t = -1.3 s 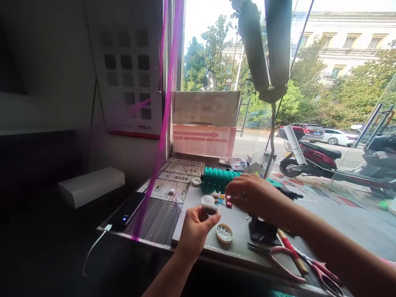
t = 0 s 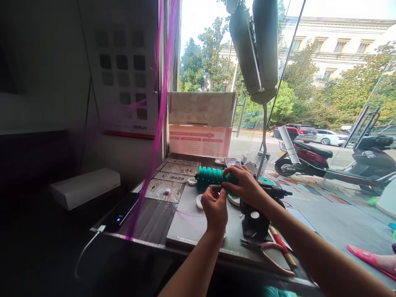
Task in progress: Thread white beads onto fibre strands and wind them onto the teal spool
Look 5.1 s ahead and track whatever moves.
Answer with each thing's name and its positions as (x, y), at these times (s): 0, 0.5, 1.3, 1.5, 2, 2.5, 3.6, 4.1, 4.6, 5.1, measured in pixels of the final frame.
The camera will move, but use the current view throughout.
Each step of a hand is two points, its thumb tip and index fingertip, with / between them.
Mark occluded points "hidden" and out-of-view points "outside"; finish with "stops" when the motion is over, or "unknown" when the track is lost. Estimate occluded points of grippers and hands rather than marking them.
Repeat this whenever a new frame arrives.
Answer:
grey cloth pad: (215, 189) (198, 197) (201, 217) (201, 216) (208, 212) (220, 189) (225, 184) (222, 217) stops
bunch of thin purple fibre strands: (188, 214) (184, 215) (176, 217) (175, 214) (177, 213) (189, 215) (197, 210) (188, 217) (188, 210) (189, 208)
left hand: (226, 186)/(225, 188) (196, 195)/(205, 203) (214, 221)/(218, 217) (214, 221)/(216, 223) (219, 223)/(217, 225) (232, 187)/(231, 189) (233, 184)/(234, 189) (228, 215)/(234, 231) (232, 226)/(230, 224) (232, 227)/(230, 230)
right hand: (223, 182)/(223, 178) (222, 183)/(224, 181) (204, 218)/(205, 225) (210, 219)/(214, 228) (221, 226)/(223, 235) (235, 174)/(235, 177) (234, 178)/(235, 174) (223, 213)/(220, 217) (224, 220)/(228, 231) (232, 229)/(231, 235)

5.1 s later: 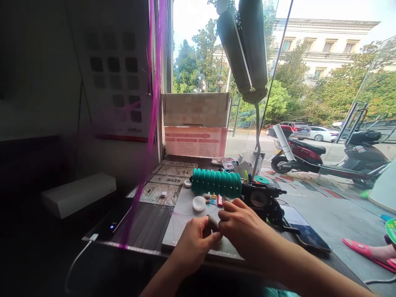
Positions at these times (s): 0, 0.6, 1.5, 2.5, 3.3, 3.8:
grey cloth pad: (212, 223) (223, 191) (224, 191) (213, 224) (224, 207) (230, 190)
bunch of thin purple fibre strands: (181, 215) (188, 216) (191, 218) (179, 222) (183, 217) (192, 219)
left hand: (225, 234)/(223, 237) (235, 190)/(234, 193) (233, 191)/(233, 194) (231, 236)/(229, 229) (238, 209)/(234, 216) (241, 189)/(241, 191)
right hand: (226, 235)/(225, 242) (231, 177)/(231, 181) (232, 187)/(231, 182) (218, 225)/(222, 235) (238, 191)/(238, 193) (240, 179)/(238, 183)

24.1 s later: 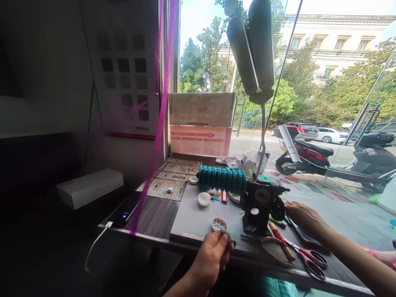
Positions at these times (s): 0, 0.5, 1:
grey cloth pad: (228, 239) (223, 217) (224, 227)
bunch of thin purple fibre strands: (220, 214) (221, 202) (222, 208)
left hand: (232, 231)/(231, 246) (228, 212)/(229, 228) (229, 222)/(230, 241)

